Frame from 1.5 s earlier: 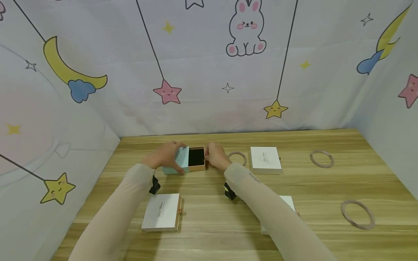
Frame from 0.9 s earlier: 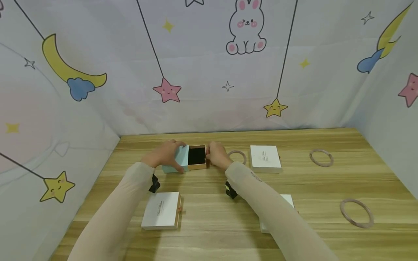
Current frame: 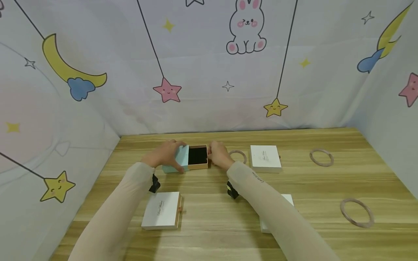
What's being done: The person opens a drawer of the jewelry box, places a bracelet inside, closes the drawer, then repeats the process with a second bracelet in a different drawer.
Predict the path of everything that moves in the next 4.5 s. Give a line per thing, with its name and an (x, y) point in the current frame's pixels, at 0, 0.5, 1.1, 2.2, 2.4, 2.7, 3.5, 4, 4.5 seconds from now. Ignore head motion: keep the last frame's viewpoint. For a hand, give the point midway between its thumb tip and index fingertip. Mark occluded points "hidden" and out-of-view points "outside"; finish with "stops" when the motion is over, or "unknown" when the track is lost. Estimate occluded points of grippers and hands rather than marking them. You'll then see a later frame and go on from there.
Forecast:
right hand: (206, 155) (207, 155) (208, 156) (209, 155) (209, 155) (210, 155) (214, 152) (225, 155) (229, 160)

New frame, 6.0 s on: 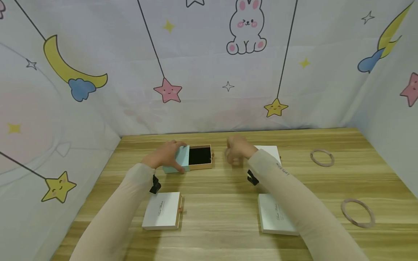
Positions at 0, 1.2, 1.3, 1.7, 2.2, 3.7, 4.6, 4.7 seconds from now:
grayish-mauve bangle bracelet: (234, 156) (217, 149) (215, 149) (208, 150) (202, 152) (200, 155) stops
right hand: (227, 154) (207, 148) (205, 148) (200, 151) (195, 155) (191, 159) stops

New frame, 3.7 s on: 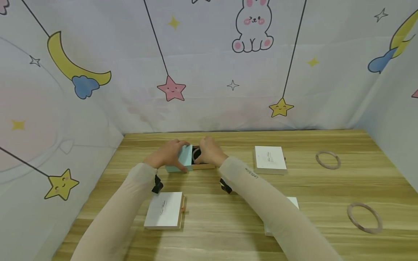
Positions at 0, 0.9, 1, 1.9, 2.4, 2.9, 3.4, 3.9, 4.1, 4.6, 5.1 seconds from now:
right hand: (194, 158) (194, 158) (194, 158) (211, 144) (216, 148) (217, 152) (213, 155) stops

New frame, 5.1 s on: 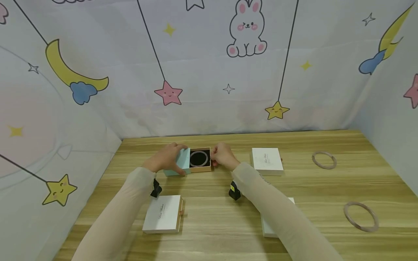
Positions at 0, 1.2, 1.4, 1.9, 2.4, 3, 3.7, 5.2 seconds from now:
right hand: (208, 158) (205, 158) (204, 158) (202, 158) (199, 158) (195, 159) (192, 160) (188, 160)

